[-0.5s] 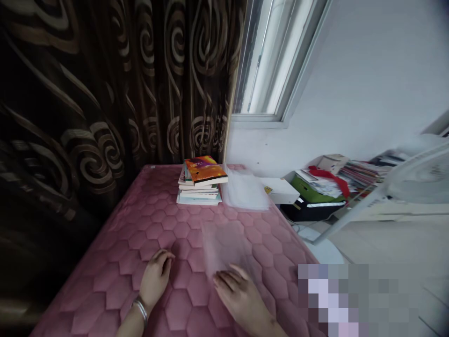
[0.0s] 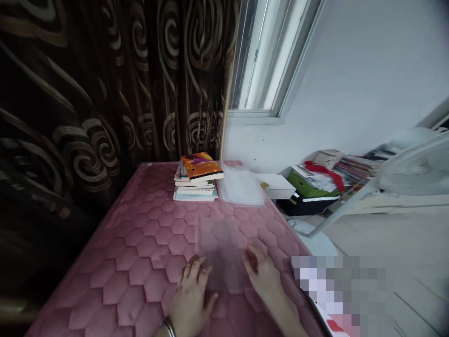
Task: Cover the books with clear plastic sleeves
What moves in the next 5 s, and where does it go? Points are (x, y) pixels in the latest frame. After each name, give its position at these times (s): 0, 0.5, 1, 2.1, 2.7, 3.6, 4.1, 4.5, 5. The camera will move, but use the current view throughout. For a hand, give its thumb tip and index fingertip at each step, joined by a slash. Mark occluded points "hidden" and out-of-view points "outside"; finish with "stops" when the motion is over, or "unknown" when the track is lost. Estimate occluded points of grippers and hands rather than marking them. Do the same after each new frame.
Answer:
clear plastic book sleeve: (220, 253) (216, 244) (196, 255) (206, 257) (205, 257) (208, 266) (205, 268) (204, 266) (196, 261)
orange and purple paperback book: (202, 167) (202, 167) (202, 167) (202, 167) (202, 167) (200, 167) (199, 168) (212, 188) (223, 244)
left hand: (206, 290)/(211, 268) (211, 279)/(209, 259) (165, 271)/(161, 268) (205, 284)/(206, 255) (205, 284)/(203, 255) (205, 284)/(202, 253) (204, 286)/(201, 254) (205, 284)/(202, 255) (205, 290)/(199, 255)

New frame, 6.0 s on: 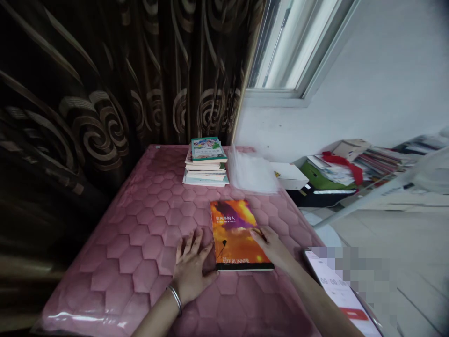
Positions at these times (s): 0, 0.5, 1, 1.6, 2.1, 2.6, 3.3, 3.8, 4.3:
clear plastic book sleeve: (208, 242) (210, 242) (208, 241) (207, 241) (207, 242) (205, 242) (208, 220) (211, 219) (213, 218)
orange and purple paperback book: (239, 235) (240, 235) (239, 235) (238, 234) (237, 235) (237, 235) (218, 256) stops
left hand: (214, 273)/(213, 242) (214, 272)/(214, 243) (216, 272)/(214, 242) (217, 273)/(213, 243) (221, 271)/(212, 244) (217, 254)/(212, 241) (211, 228)/(213, 221) unknown
right hand: (252, 231)/(252, 235) (252, 232)/(254, 237) (251, 233)/(254, 236) (249, 231)/(249, 231) (252, 231)/(252, 229) (251, 226)/(248, 230) (215, 276)/(216, 281) unknown

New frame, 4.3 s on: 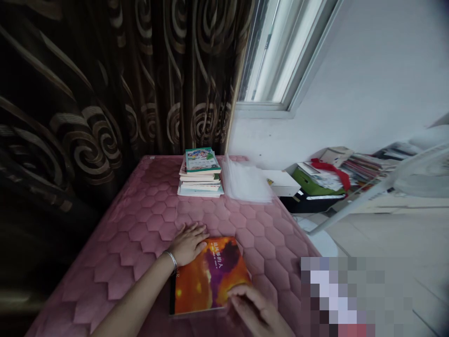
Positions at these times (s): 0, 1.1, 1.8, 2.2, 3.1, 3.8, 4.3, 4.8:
clear plastic book sleeve: (209, 232) (206, 234) (206, 234) (206, 234) (206, 234) (206, 234) (203, 216) (200, 202)
orange and purple paperback book: (212, 274) (209, 274) (209, 274) (209, 274) (212, 275) (211, 276) (211, 263) (210, 260)
left hand: (207, 243)/(211, 236) (184, 308)/(190, 280) (181, 311)/(188, 289) (181, 312)/(189, 295) (173, 281)/(181, 269) (174, 265)/(176, 248) unknown

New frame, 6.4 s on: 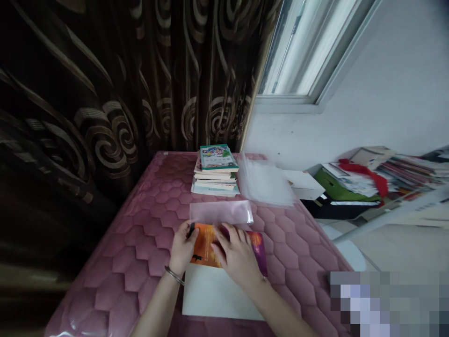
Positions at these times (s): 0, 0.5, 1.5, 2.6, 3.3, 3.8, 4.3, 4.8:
left hand: (200, 228)/(199, 222) (195, 225)/(192, 220) (195, 227)/(190, 220) (192, 229)/(189, 222) (193, 230)/(189, 221) (197, 232)/(189, 221) stops

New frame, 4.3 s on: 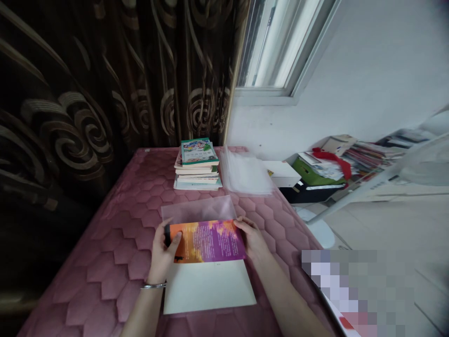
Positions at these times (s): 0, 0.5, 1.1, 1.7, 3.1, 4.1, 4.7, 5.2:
orange and purple paperback book: (208, 267) (208, 266) (208, 265) (208, 263) (208, 259) (207, 257) stops
left hand: (179, 231)/(172, 220) (179, 232)/(173, 221) (178, 230)/(171, 222) (177, 229)/(178, 230) stops
right hand: (234, 222)/(240, 226) (233, 221)/(240, 227) (234, 220)/(236, 221) (233, 222)/(234, 225) (231, 222)/(230, 229) (230, 222)/(231, 230) stops

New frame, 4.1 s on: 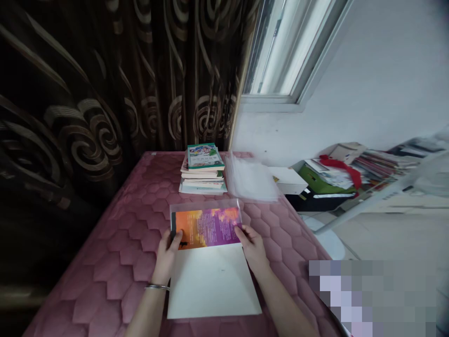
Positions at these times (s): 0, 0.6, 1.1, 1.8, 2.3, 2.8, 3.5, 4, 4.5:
right hand: (235, 228)/(236, 236) (237, 227)/(238, 239) (235, 229)/(236, 239) (235, 228)/(237, 239) (233, 230)/(235, 239) (234, 230)/(236, 239) (234, 228)/(237, 239) (234, 228)/(233, 228) (248, 271)/(251, 268)

